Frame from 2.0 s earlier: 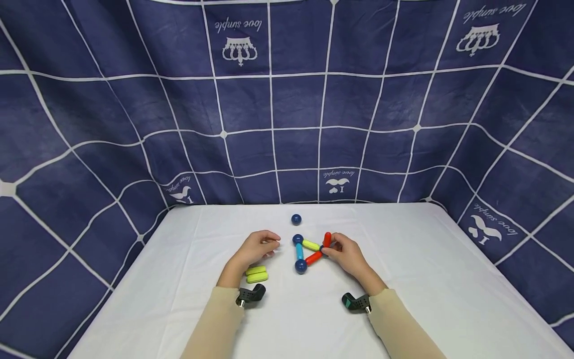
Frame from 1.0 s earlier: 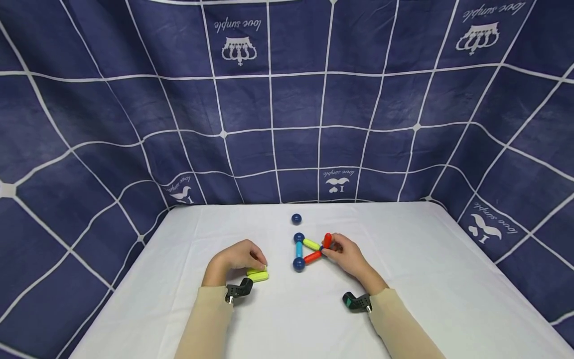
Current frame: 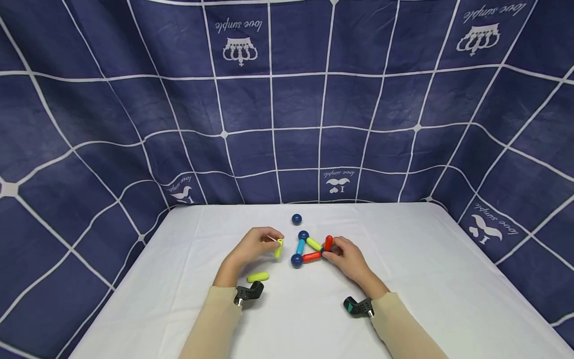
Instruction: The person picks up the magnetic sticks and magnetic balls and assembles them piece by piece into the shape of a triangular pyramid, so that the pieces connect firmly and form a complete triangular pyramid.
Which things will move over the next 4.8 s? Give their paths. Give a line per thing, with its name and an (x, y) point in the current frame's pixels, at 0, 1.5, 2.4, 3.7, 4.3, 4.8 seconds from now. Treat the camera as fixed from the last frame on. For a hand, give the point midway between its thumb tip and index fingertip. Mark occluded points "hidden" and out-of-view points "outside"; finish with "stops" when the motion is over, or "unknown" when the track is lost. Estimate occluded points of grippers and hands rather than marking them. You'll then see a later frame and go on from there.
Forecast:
yellow-green magnetic stick: (279, 248) (293, 248) (294, 248) (292, 254) stops
yellow-green magnetic stick: (258, 277) (258, 277) (258, 277) (261, 272) (269, 251) (287, 236)
left hand: (277, 244) (292, 252) (288, 253) (262, 273) (270, 250) (284, 235)

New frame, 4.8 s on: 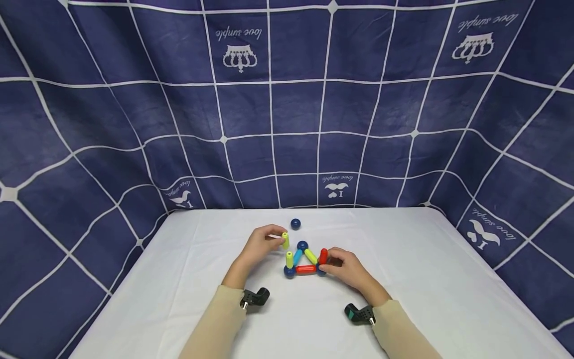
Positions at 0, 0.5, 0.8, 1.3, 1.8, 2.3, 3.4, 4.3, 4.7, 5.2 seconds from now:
yellow-green magnetic stick: (285, 240) (298, 237) (302, 234) stops
left hand: (282, 239) (295, 233) (299, 233) (300, 235) (298, 235) (290, 235) (285, 264) (289, 260) stops

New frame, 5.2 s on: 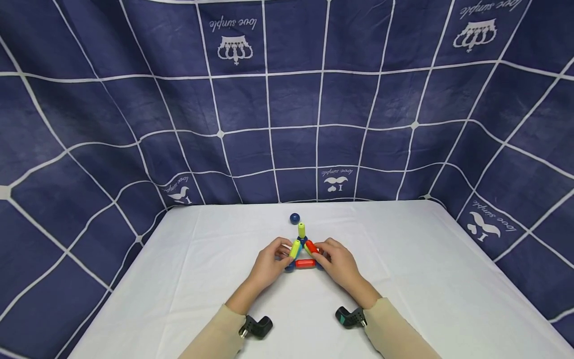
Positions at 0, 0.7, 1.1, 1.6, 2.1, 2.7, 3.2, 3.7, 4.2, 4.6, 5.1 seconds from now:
right hand: (309, 254) (309, 256) (310, 256) (310, 257) (309, 234) (297, 226) (299, 233) (298, 237) (304, 233) (312, 250) (316, 262)

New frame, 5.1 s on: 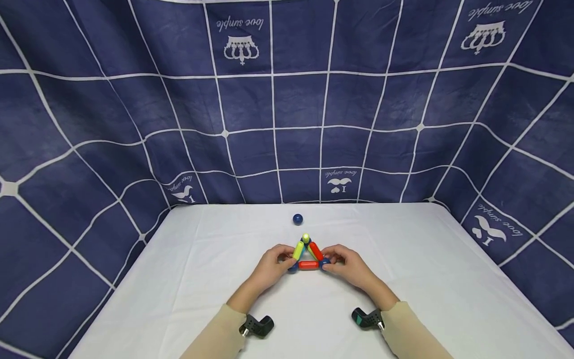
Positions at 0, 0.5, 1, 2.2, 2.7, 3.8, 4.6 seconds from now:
dark blue magnetic ball: (298, 219) (298, 219) (298, 219) (296, 225) (298, 228) (304, 232) (307, 238)
left hand: (293, 260) (289, 241) (291, 221) (293, 227) (294, 231) (301, 234) (304, 239)

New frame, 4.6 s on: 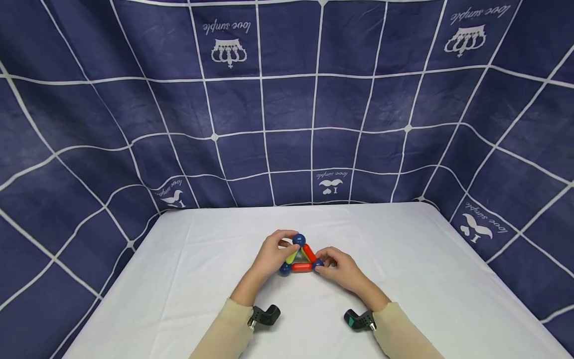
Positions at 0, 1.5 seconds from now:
left hand: (295, 242) (285, 267)

